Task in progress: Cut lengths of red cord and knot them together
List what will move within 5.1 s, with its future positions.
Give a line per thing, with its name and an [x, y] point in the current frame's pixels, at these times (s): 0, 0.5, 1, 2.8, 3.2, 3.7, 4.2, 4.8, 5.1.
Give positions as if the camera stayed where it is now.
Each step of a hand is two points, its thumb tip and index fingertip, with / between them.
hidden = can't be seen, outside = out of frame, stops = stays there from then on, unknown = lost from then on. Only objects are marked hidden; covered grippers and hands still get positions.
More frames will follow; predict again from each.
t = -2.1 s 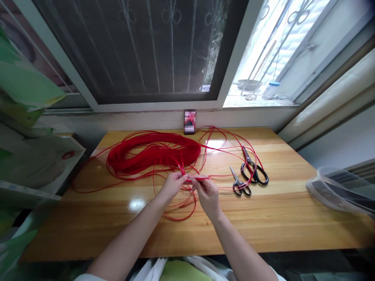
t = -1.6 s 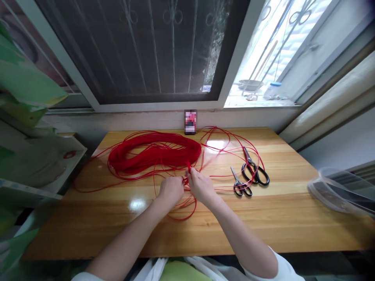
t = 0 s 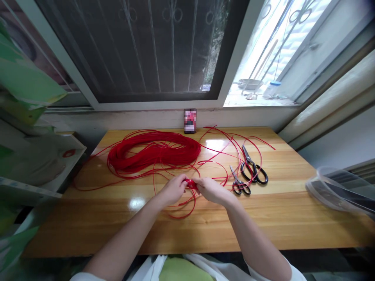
bunch of red cord lengths: [191, 184] [191, 187] [191, 184] [188, 182] [193, 178] [194, 176] [194, 177] [190, 179] [187, 185]
left hand: [188, 182]/[191, 185] [190, 186]/[190, 185] [187, 183]/[187, 185] [184, 176]/[184, 184] [179, 177]/[181, 178] [179, 179]/[181, 176] [178, 178]/[180, 176] [180, 178]/[180, 178] [184, 180]/[183, 183]
right hand: [199, 185]/[193, 190] [198, 190]/[195, 197] [194, 186]/[189, 190] [194, 175]/[189, 174] [206, 167]/[200, 168] [210, 170]/[207, 169] [213, 171]/[206, 165] [207, 172]/[204, 176] [198, 177]/[196, 184]

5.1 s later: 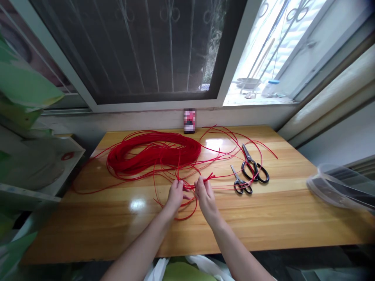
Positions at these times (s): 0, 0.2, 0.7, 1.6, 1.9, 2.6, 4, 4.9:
bunch of red cord lengths: [189, 187] [188, 188] [183, 187] [187, 187] [188, 186] [183, 179] [178, 183] [177, 184]
left hand: [186, 181]/[184, 184] [186, 185]/[186, 188] [176, 181]/[178, 184] [178, 183]/[180, 178] [183, 181]/[185, 191] [178, 179]/[175, 183] [173, 183]/[170, 188] [175, 181]/[180, 172]
right hand: [200, 177]/[198, 185] [195, 176]/[193, 187] [195, 178]/[190, 192] [195, 191]/[191, 196] [198, 190]/[194, 194] [197, 182]/[197, 184] [187, 182]/[191, 187] [177, 191]/[175, 189]

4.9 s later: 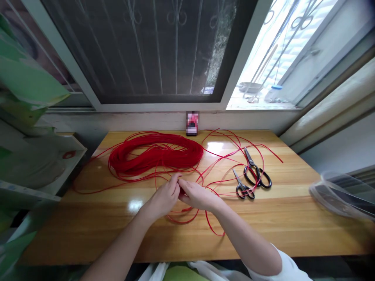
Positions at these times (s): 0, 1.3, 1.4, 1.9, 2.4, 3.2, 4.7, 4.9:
bunch of red cord lengths: [180, 187] [177, 186] [178, 186] [173, 179] [166, 182] [150, 177] [155, 192] [155, 192]
bunch of red cord lengths: [187, 210] [187, 210] [187, 210] [187, 210] [193, 207] [207, 202] [186, 181] [186, 184]
left hand: [179, 184]/[183, 175] [173, 178]/[177, 185] [175, 178]/[180, 188] [176, 177]/[175, 185] [170, 184]/[170, 180] [154, 178]/[153, 170] [173, 167]/[173, 156] [175, 168]/[176, 159]
right hand: [180, 194]/[178, 192] [193, 179]/[198, 182] [191, 179]/[198, 183] [188, 186]/[186, 186] [195, 204]/[194, 206] [215, 198]/[212, 199] [195, 191]/[193, 199] [193, 192]/[192, 201]

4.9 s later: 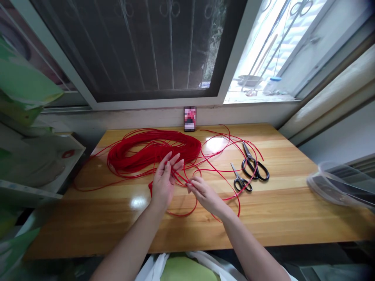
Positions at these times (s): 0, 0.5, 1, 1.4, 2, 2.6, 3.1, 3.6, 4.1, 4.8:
bunch of red cord lengths: [182, 178] [180, 181] [177, 178] [171, 175] [186, 177] [184, 187] [183, 177] [182, 187] [189, 182] [191, 184]
left hand: [170, 163]/[171, 154] [175, 165]/[175, 157] [175, 164]/[172, 154] [159, 161]/[156, 151] [157, 162]/[157, 155] [192, 181]/[192, 187] [183, 167]/[185, 167] [177, 165]/[180, 167] [177, 174]/[176, 179] [185, 185]/[189, 186]
right hand: [189, 185]/[189, 194] [185, 186]/[190, 197] [181, 181]/[177, 180] [182, 182]/[185, 191] [194, 178]/[201, 186] [193, 176]/[190, 173] [188, 186]/[188, 196] [192, 198]/[195, 207] [201, 179]/[203, 183] [194, 175]/[187, 171]

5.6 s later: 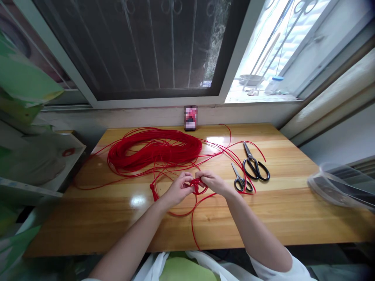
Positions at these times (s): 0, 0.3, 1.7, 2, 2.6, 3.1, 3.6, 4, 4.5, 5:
bunch of red cord lengths: [196, 184] [196, 184] [196, 176] [194, 174] [190, 178] [186, 181] [186, 181] [185, 181] [183, 181] [177, 182]
left hand: [196, 187]/[198, 185] [198, 184]/[200, 181] [157, 169]/[156, 170] [152, 172]/[152, 171] [169, 169]/[165, 151] [190, 182]/[188, 185] [184, 180]/[185, 182] [182, 180]/[183, 184] [179, 180]/[181, 185] [171, 178]/[173, 179]
right hand: [202, 181]/[202, 184] [196, 184]/[196, 186] [194, 178]/[193, 175] [194, 174]/[192, 174] [188, 179]/[190, 178] [188, 186]/[183, 174] [186, 183]/[185, 184] [186, 184]/[186, 187] [189, 180]/[187, 183] [178, 186]/[179, 183]

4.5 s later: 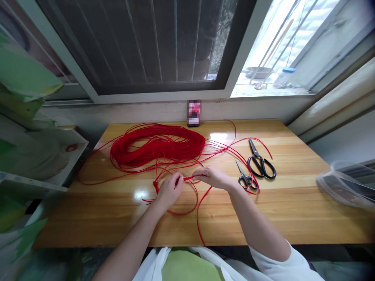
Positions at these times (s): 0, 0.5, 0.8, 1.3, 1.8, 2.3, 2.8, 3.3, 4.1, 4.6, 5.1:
bunch of red cord lengths: [156, 184] [156, 184] [158, 188] [171, 172] [180, 171] [185, 168] [185, 169] [186, 177] [198, 168] [199, 167] [203, 165]
bunch of red cord lengths: [187, 179] [180, 180] [177, 186] [180, 183] stops
left hand: [182, 178]/[184, 182] [174, 175]/[176, 176] [158, 178]/[153, 176] [176, 175]/[172, 166] [181, 173]/[180, 172] [184, 173]/[183, 172] [178, 167]/[174, 168] [178, 165]/[182, 164] [173, 164]/[174, 165] [170, 162]/[171, 160] [184, 170]/[185, 173]
right hand: [193, 178]/[191, 181] [181, 183]/[182, 181] [182, 179]/[188, 184] [180, 174]/[176, 167] [185, 172]/[181, 169] [188, 166]/[188, 165] [193, 164]/[190, 165] [191, 176]/[190, 179] [207, 164]/[204, 164] [209, 164]/[206, 163] [204, 161]/[199, 161]

